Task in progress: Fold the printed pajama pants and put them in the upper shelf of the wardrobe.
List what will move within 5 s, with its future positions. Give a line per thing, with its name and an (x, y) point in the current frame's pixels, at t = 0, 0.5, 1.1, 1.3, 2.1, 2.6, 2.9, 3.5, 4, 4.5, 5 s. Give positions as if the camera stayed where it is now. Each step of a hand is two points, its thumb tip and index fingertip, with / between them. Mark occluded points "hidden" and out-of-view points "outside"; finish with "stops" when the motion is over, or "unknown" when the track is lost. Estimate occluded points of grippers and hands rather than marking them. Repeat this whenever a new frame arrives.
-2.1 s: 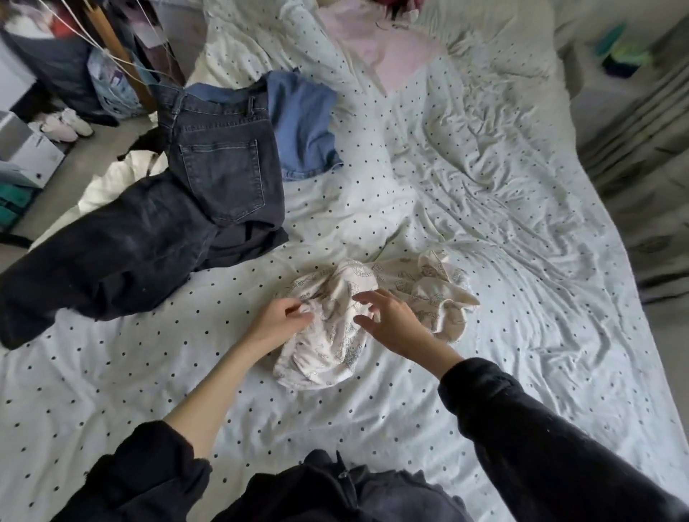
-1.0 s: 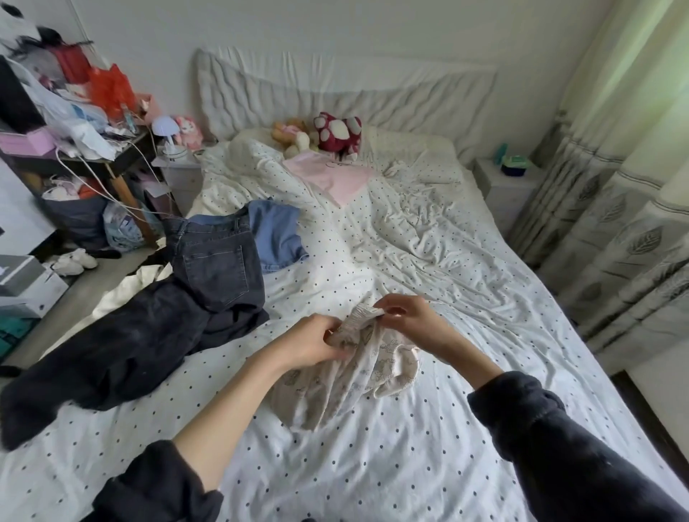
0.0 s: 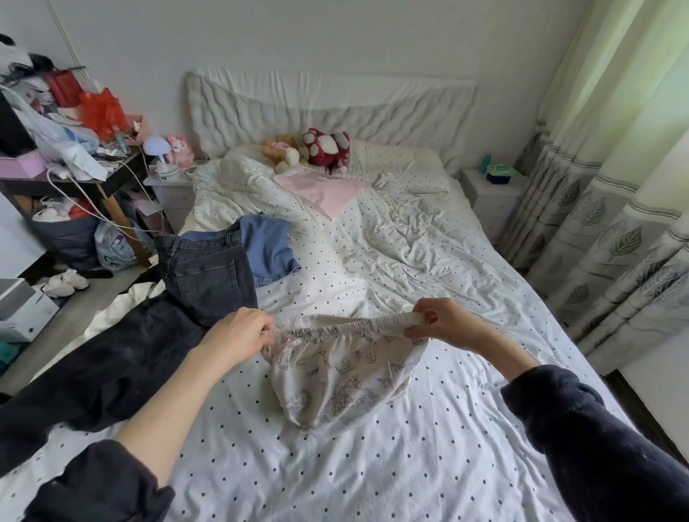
printed pajama pants: (342, 368) (351, 326) (378, 277) (384, 278) (393, 219) outside outside (556, 140) (522, 200) (437, 295) (391, 360)
left hand: (275, 335)/(270, 333) (284, 253)/(278, 248) (331, 211)/(308, 225) (310, 187)/(299, 201) (301, 35)/(309, 53) outside outside outside outside (398, 224)/(366, 223) (289, 281)/(284, 295)
right hand: (403, 330)/(411, 324) (429, 240)/(440, 253) (422, 117)/(432, 124) (465, 140)/(448, 132) (535, 65)/(525, 60) outside outside outside outside (567, 150)/(565, 169) (464, 331)/(470, 327)

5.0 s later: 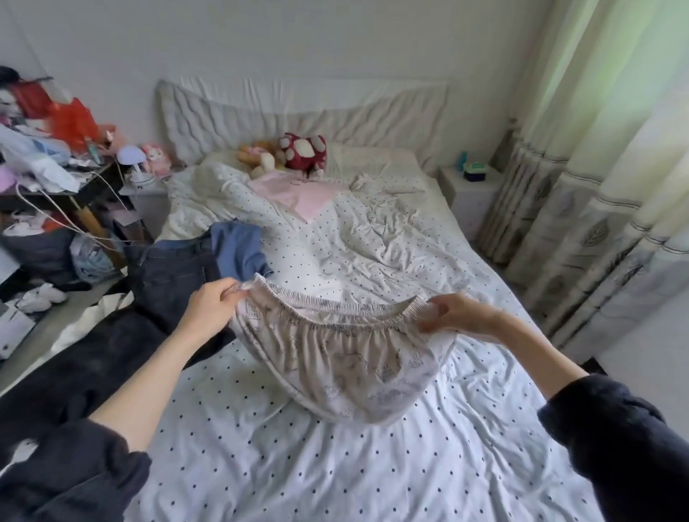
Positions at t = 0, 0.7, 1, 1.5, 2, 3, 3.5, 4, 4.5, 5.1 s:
printed pajama pants: (344, 361) (369, 321) (368, 324) (374, 326) (359, 318) (350, 340) (380, 257) (411, 245) (454, 252) (620, 320)
left hand: (243, 288)/(239, 302) (320, 284)/(315, 279) (407, 289)/(386, 262) (368, 270)/(360, 259) (343, 229)/(339, 217) (265, 238)/(296, 238) (273, 132)/(297, 124) (371, 139)/(373, 132) (409, 73)/(413, 79) outside
right hand: (414, 328)/(422, 325) (427, 213)/(420, 201) (407, 225)/(393, 218) (407, 234)/(398, 232) (410, 234)/(399, 249) (402, 300)/(393, 284) (487, 163)/(496, 175) (555, 49)/(555, 55) (640, 134)/(652, 155) outside

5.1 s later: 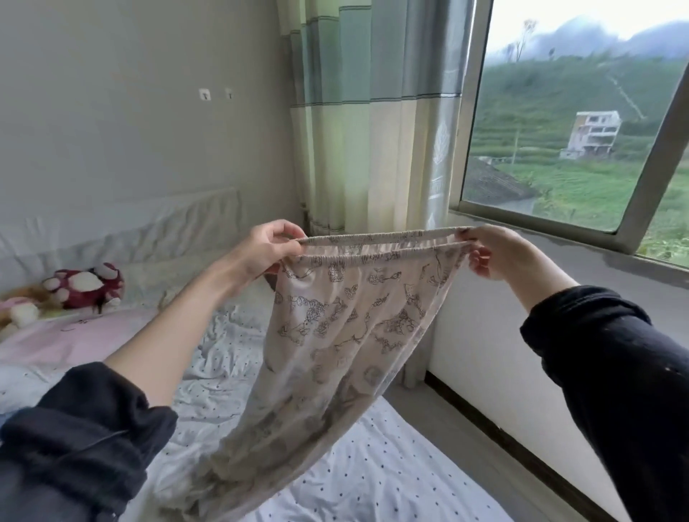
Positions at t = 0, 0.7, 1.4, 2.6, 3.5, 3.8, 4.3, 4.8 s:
printed pajama pants: (318, 377) (597, 259) (195, 460) outside outside (155, 501) outside outside
left hand: (303, 251)/(306, 242) (523, 176)/(524, 187) outside outside (209, 475)/(211, 467) (195, 430)/(194, 423) (284, 458)/(287, 449) (296, 475)/(307, 459)
right hand: (453, 243)/(458, 246) (637, 98)/(633, 85) (146, 263)/(136, 255) outside (322, 422)/(320, 418) (300, 379)/(308, 364) (332, 425)/(326, 416) (366, 419)/(355, 414)

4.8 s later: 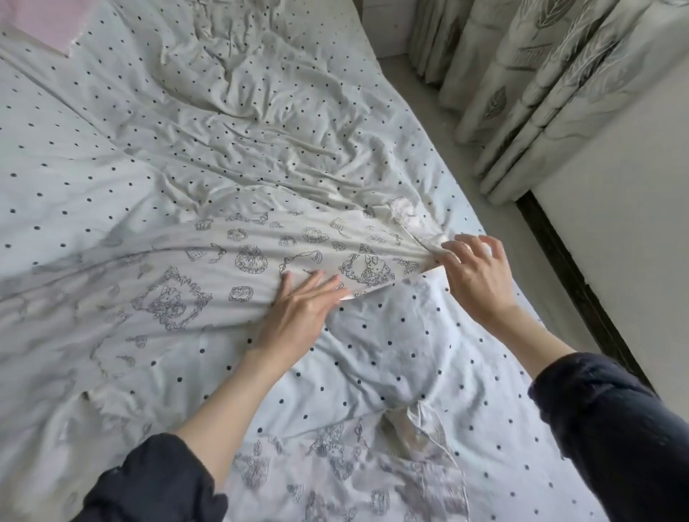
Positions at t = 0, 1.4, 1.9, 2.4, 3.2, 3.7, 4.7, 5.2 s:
printed pajama pants: (140, 350) (156, 408) (145, 441) outside (208, 384) (220, 410) (205, 418) (203, 395)
left hand: (326, 306)/(346, 290) (319, 474)/(326, 462) (332, 516)/(334, 484) outside (380, 346)/(374, 331) (402, 485)/(407, 434) (444, 503)/(441, 454) (323, 387)/(322, 378)
right hand: (455, 261)/(440, 249) (426, 491)/(433, 448) (440, 505)/(453, 504) outside (477, 325)/(478, 335) (470, 424)/(497, 460) (521, 413)/(529, 387) (456, 357)/(455, 353)

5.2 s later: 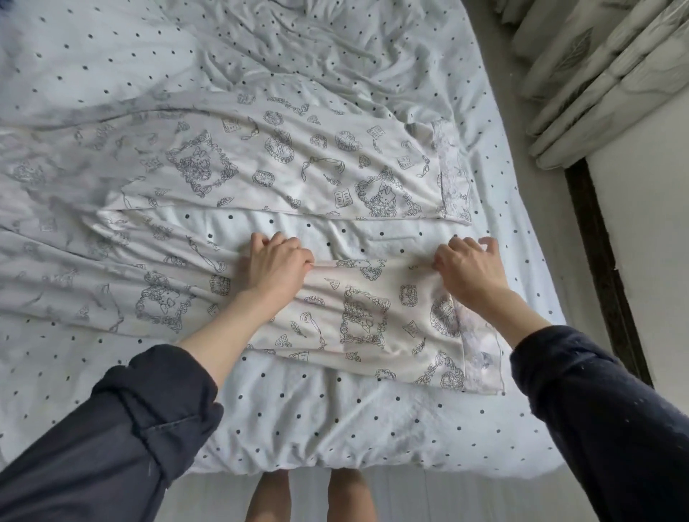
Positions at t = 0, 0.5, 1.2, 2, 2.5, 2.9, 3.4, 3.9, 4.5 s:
printed pajama pants: (205, 231) (218, 221) (210, 232) (176, 231) (187, 181) (208, 185) (213, 187) (211, 183) (209, 170)
left hand: (312, 256)/(313, 252) (323, 236)/(339, 207) (104, 358)/(136, 310) (45, 336)/(47, 324) outside/(20, 135) (85, 101)/(87, 101) (135, 108)/(148, 102) (277, 170)/(283, 161) (311, 165)/(308, 154)
right hand: (444, 261)/(445, 260) (465, 237)/(468, 223) (245, 338)/(244, 324) (209, 343)/(197, 339) (197, 123)/(212, 130) (223, 78)/(234, 85) (238, 103)/(254, 99) (327, 237)/(361, 201) (418, 208)/(428, 202)

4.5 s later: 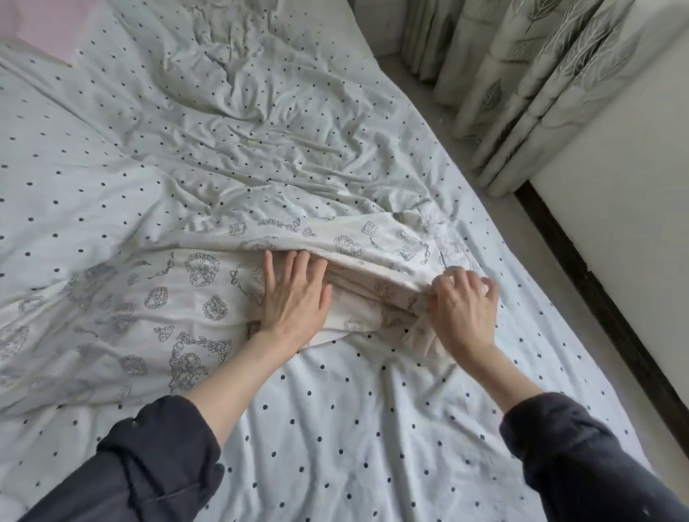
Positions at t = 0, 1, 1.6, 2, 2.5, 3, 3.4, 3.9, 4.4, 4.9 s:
printed pajama pants: (210, 307) (224, 305) (230, 307) (257, 325) (272, 324) (272, 324) (278, 317) (345, 311) (342, 314) (332, 311)
left hand: (326, 288)/(317, 274) (336, 325)/(331, 292) (303, 341)/(326, 306) (347, 389)/(383, 341) (195, 408)/(195, 364) outside outside (79, 346)/(93, 329) (50, 350)/(68, 348) (37, 346)/(54, 297)
right hand: (437, 301)/(445, 292) (458, 279)/(473, 264) (478, 285)/(483, 278) (549, 336)/(544, 332) (321, 334)/(343, 303) (26, 405)/(62, 358) (63, 404)/(99, 368) (135, 323)/(154, 303) (115, 373)/(113, 330) (164, 340)/(175, 307)

